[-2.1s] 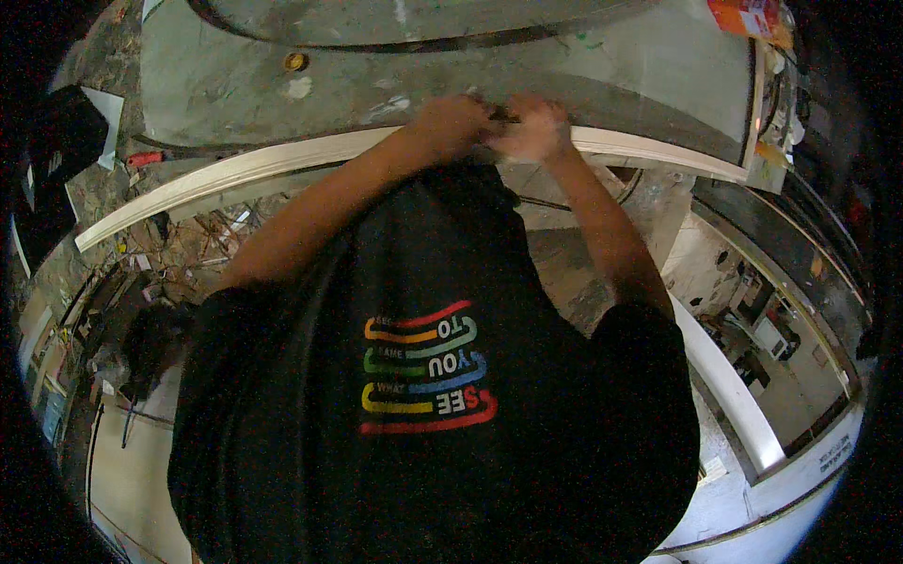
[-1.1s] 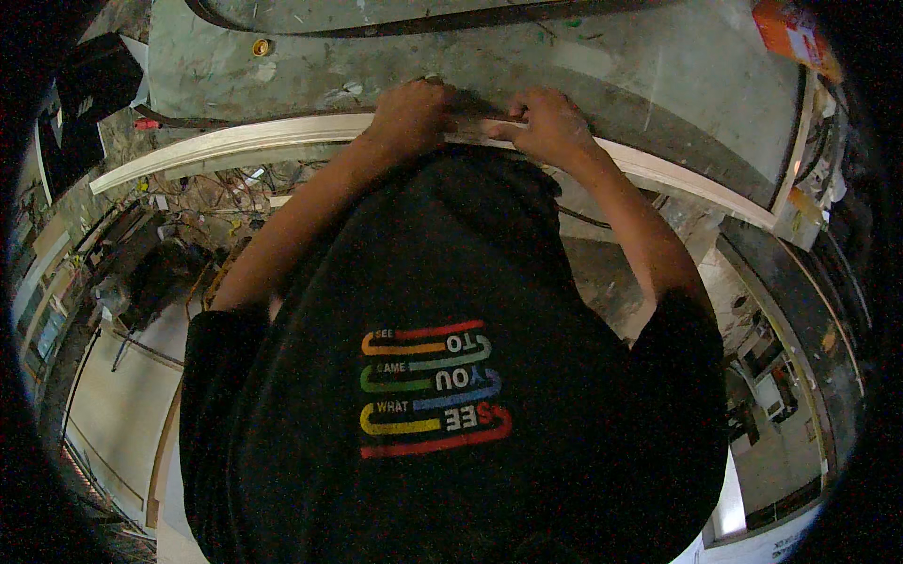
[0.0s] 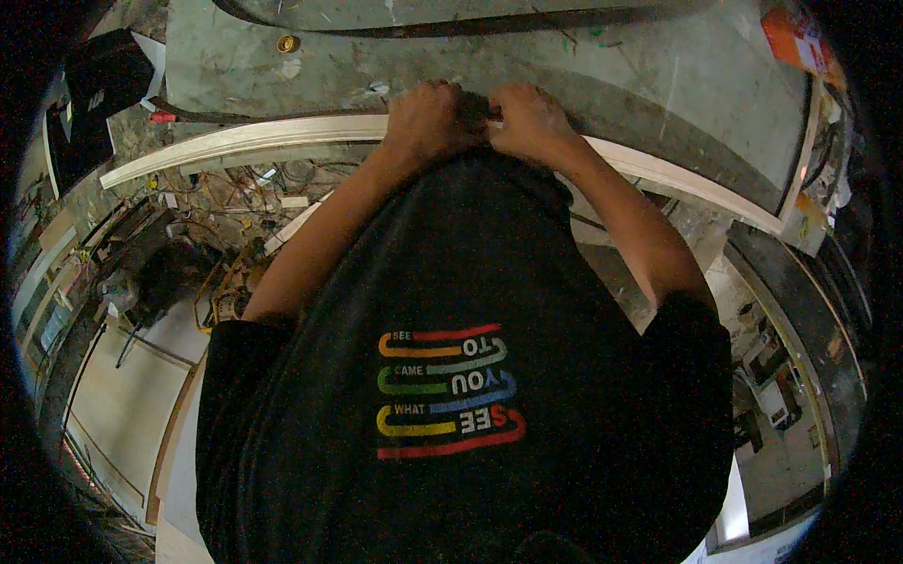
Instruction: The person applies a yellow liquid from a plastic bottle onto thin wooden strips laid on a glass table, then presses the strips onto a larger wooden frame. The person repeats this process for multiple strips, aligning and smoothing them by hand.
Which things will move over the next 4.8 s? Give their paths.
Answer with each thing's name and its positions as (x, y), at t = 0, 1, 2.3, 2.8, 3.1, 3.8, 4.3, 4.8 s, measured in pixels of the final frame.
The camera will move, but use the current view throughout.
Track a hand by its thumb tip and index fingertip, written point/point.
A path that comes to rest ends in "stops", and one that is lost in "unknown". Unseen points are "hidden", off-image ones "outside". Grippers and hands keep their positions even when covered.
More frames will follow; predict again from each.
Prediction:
thin dark wooden strip: hidden (375, 106) (325, 93) (342, 54) (361, 32) (322, 84) (328, 100) (334, 101)
left hand: (483, 132)/(453, 107) (346, 111)/(343, 100) (346, 98)/(350, 82) (356, 60)/(351, 44) (359, 31)/(344, 18) (342, 78)/(323, 77) (336, 113)/(325, 89) (339, 113)/(327, 94)
right hand: (489, 133)/(494, 108) (452, 119)/(476, 110) (452, 116)/(476, 103) (451, 112)/(479, 100) (451, 110)/(479, 99) (441, 130)/(477, 104) (428, 138)/(451, 99) (384, 131)/(409, 90)

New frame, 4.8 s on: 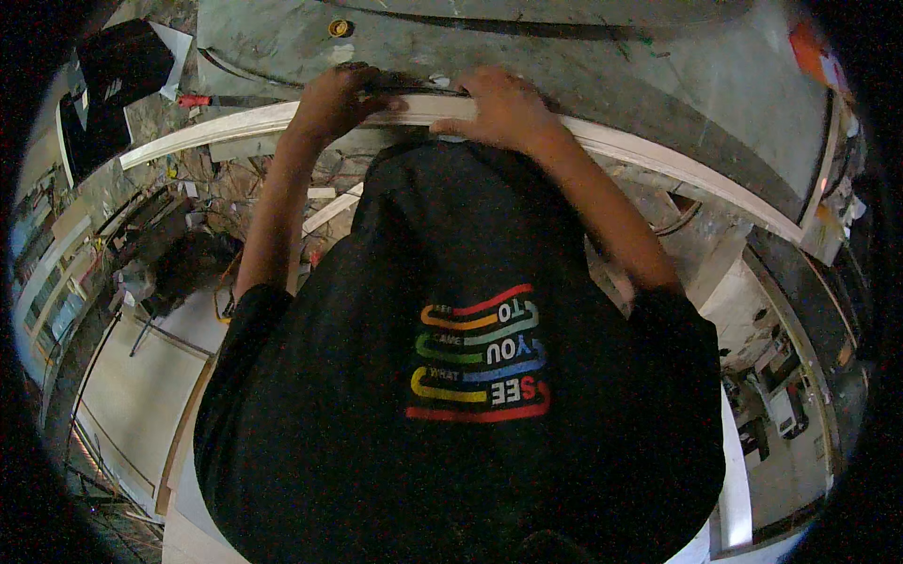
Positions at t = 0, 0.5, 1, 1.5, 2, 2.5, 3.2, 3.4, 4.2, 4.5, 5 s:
thin dark wooden strip: (388, 89) (383, 92) (359, 93) (334, 88) hidden hidden hidden hidden hidden hidden hidden
left hand: (393, 102)/(378, 82) (396, 103)/(379, 89) (382, 122)/(365, 75) (351, 115)/(335, 78) (298, 110)/(274, 92) (262, 130)/(229, 102) (227, 111)/(213, 119) (231, 120)/(221, 119) (221, 112)/(218, 111) (218, 109)/(217, 109) (236, 99)/(228, 109)
right hand: (441, 123)/(465, 84) (448, 132)/(458, 87) (417, 131)/(416, 78) (393, 123)/(398, 79) (350, 123)/(352, 82) (354, 122)/(360, 85) (357, 128)/(366, 91) (363, 135)/(365, 96) (355, 129)/(362, 87) (351, 129)/(358, 87) (300, 130)/(320, 91)

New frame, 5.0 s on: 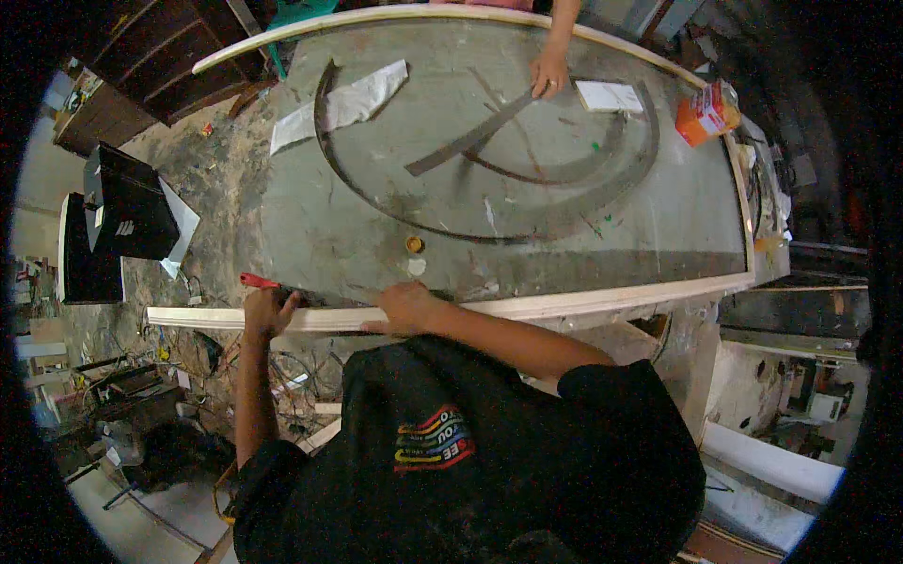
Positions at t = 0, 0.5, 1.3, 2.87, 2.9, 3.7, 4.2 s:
left hand: (296, 296)/(281, 303) (296, 300)/(283, 301) (323, 300)/(312, 301) (394, 337)/(372, 294) (394, 337)/(371, 296) (526, 319)/(527, 301) (520, 324)/(517, 305)
right hand: (369, 333)/(378, 301) (365, 322)/(383, 303) (415, 332)/(417, 300) (480, 324)/(485, 300) (479, 325)/(486, 296) (533, 337)/(532, 302) (548, 325)/(551, 300)

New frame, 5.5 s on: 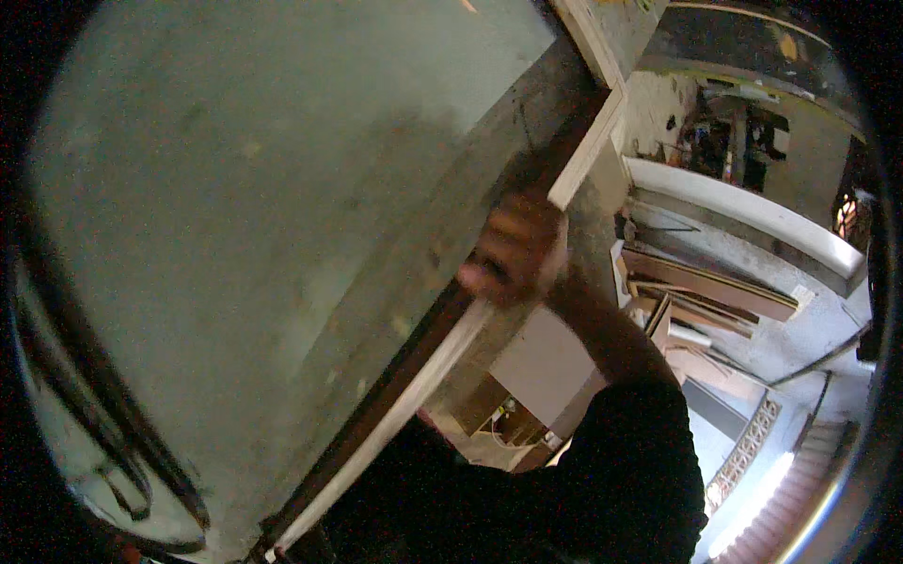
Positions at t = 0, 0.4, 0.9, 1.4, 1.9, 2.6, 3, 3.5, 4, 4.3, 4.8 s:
thin dark wooden strip: (317, 486) (302, 500) (285, 513) hidden hidden hidden hidden hidden hidden hidden hidden
thin dark wooden strip: (83, 458) (83, 458) (83, 458) (83, 458) (83, 458) (58, 409) (101, 489) (197, 497) (197, 516) (200, 506) (200, 506)
left hand: (271, 518)/(258, 510) (250, 473)/(235, 462) (286, 530)/(270, 517) (268, 524)/(245, 504) (254, 513)/(231, 496) (239, 517)/(216, 502) (163, 538)/(154, 508) (200, 555)/(202, 542) (208, 562)/outside outside outside
right hand: (462, 263)/(492, 249) (454, 350)/(472, 343) (536, 218)/(544, 212) (405, 252)/(407, 226) (223, 541)/(214, 532) (92, 407)/(69, 377) (154, 515)/(130, 486) (209, 494)/(185, 468) (214, 550)/(193, 538) outside outside/(199, 563)

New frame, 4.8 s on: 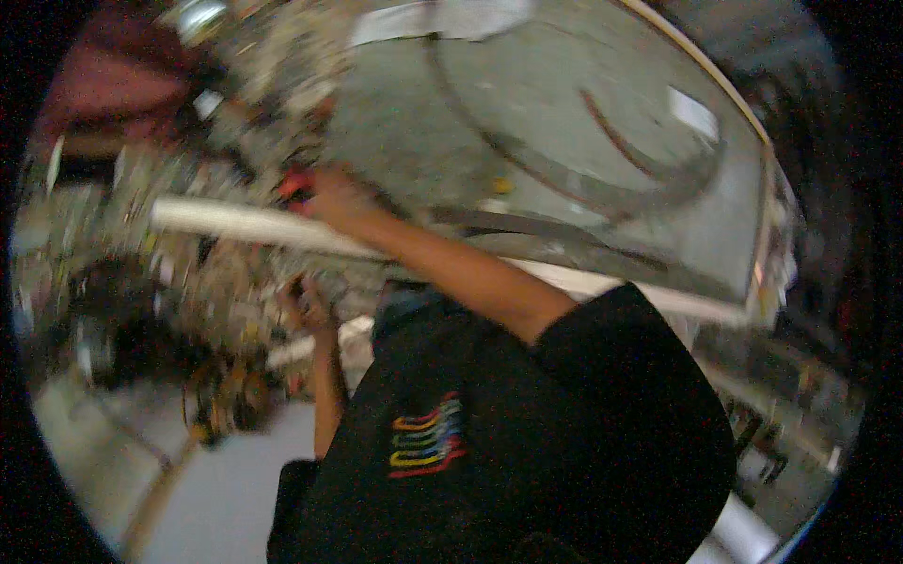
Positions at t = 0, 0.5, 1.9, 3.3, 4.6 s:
thin dark wooden strip: (557, 230) (557, 230) (633, 262) (681, 256) (669, 255)
left hand: (307, 278)/(300, 273) (450, 198)/(449, 186) (666, 267)/(667, 256) (685, 272)/(692, 268) (666, 268)/(675, 256)
right hand: (299, 205)/(303, 188) (571, 156)/(579, 171) (768, 295)/(770, 282) (777, 307)/(772, 300) (797, 303)/(792, 281)

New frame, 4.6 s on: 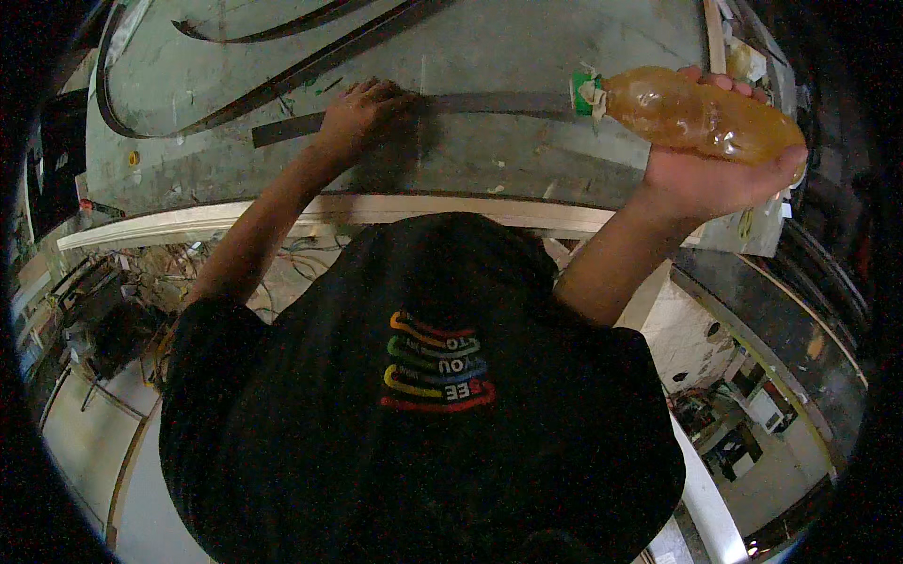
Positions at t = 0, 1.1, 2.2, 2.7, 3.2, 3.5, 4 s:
plastic bottle of yellow liquid: (691, 116) (522, 78) (589, 100) (647, 99) (661, 120) (640, 125) (715, 127)
thin dark wooden strip: (459, 103) (459, 95) (484, 92) (498, 90) (504, 92) stops
left hand: (395, 122)/(411, 97) (419, 128)/(440, 97) (416, 127)/(440, 96) stops
right hand: (800, 173)/(764, 95) (533, 78)/(556, 53) (615, 89)/(604, 70) (646, 80)/(667, 85) (664, 94)/(695, 108) (668, 103)/(680, 108) (722, 101)/(728, 107)

